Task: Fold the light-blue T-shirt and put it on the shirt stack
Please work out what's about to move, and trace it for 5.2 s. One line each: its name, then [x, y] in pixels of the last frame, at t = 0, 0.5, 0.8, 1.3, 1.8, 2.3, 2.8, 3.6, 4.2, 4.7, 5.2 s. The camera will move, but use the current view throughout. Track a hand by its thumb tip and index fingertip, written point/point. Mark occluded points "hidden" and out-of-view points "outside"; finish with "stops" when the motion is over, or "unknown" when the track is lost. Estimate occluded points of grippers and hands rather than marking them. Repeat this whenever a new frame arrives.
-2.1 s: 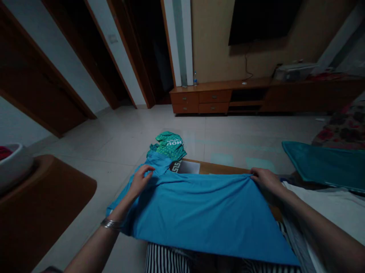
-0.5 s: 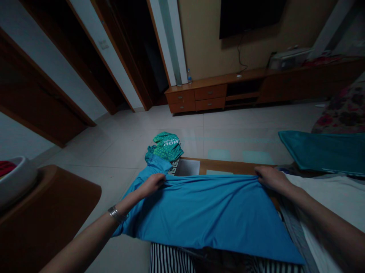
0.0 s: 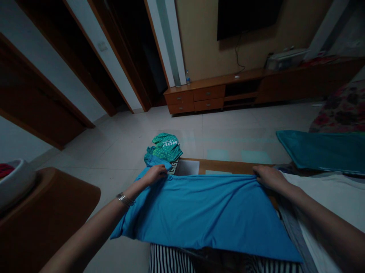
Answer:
light-blue T-shirt: [204, 211] [200, 210] [195, 212] [164, 241] [169, 259] outside outside outside hidden outside [179, 227]
left hand: [165, 176]/[167, 176] [161, 179]/[164, 183] [153, 182]/[153, 184] [90, 208]/[93, 204] [81, 205]/[83, 203] [90, 222]/[93, 213] [115, 242]/[120, 226] [69, 229]/[82, 213] outside outside [147, 188]/[146, 190]
right hand: [260, 177]/[256, 176] [264, 176]/[259, 176] [276, 177]/[270, 177] [339, 187]/[316, 176] unknown

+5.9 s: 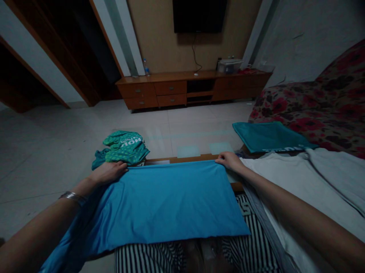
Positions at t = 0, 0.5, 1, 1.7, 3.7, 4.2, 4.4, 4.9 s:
light-blue T-shirt: [160, 205] [155, 208] [156, 213] [161, 204] [117, 228] [122, 236] [124, 234] [131, 228]
green patterned garment: [123, 148] [123, 148] [123, 148] [123, 148] [108, 146] [118, 147] stops
left hand: [127, 171]/[124, 171] [102, 201]/[107, 184] [110, 232]/[111, 211] [140, 186]/[134, 174] outside/[21, 270] outside outside outside
right hand: [215, 161]/[219, 162] [223, 186]/[213, 176] [217, 209]/[216, 193] [213, 172]/[215, 163] [113, 150]/[115, 146] [59, 198]/[67, 189] unknown

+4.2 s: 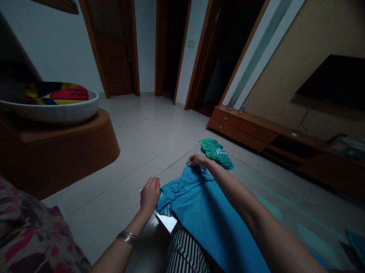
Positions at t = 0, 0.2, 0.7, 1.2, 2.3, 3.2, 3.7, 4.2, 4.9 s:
light-blue T-shirt: [214, 220] [215, 220] [217, 221] [219, 227] [224, 224] [218, 223] stops
left hand: [158, 181]/[159, 182] [157, 180]/[158, 181] [158, 180]/[159, 184] [167, 189]/[167, 179] [174, 174]/[175, 173] [172, 171]/[174, 165] [173, 174]/[174, 170] stops

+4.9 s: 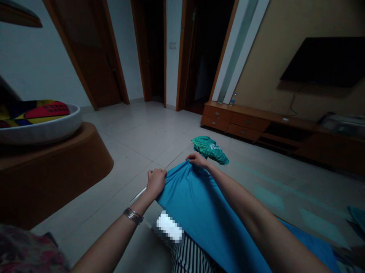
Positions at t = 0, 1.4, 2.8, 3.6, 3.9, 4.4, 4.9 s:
light-blue T-shirt: [220, 226] [216, 225] [227, 227] [220, 222] [214, 218] [215, 215] [215, 215]
left hand: [164, 177]/[166, 177] [159, 178]/[157, 179] [185, 181]/[183, 171] [184, 176]/[182, 168] [184, 176]/[180, 167] [181, 174]/[178, 166] [180, 180]/[180, 171]
right hand: [190, 162]/[186, 161] [186, 160]/[185, 158] [200, 169]/[200, 165] [201, 157]/[202, 157] [199, 150]/[197, 151] [216, 159]/[213, 155] outside/[321, 254]

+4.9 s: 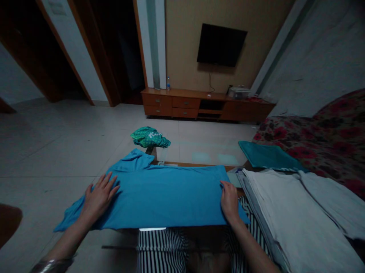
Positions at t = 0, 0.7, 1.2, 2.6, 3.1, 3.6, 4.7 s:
light-blue T-shirt: [163, 196] [173, 199] [174, 209] [176, 211] [173, 207] stops
left hand: [116, 187]/[116, 178] [114, 206]/[116, 192] [127, 194]/[129, 186] [138, 160]/[137, 157] [129, 156]/[124, 162] [120, 175]/[114, 175] [112, 180]/[113, 178]
right hand: [225, 188]/[221, 180] [251, 214]/[250, 206] [231, 199]/[227, 193] [152, 163]/[153, 160] [152, 165]/[159, 165] [150, 163]/[154, 160] [144, 174]/[142, 173]

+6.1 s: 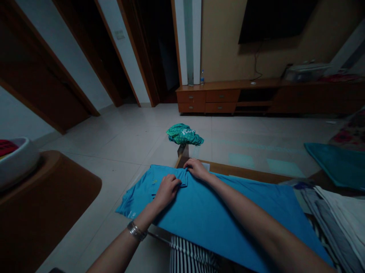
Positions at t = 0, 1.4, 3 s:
light-blue T-shirt: [208, 212] [208, 203] [208, 203]
left hand: [178, 186]/[182, 184] [177, 189]/[179, 182] [200, 179]/[194, 168]
right hand: [189, 169]/[184, 169] [229, 218]/[224, 210] [289, 184]/[285, 182]

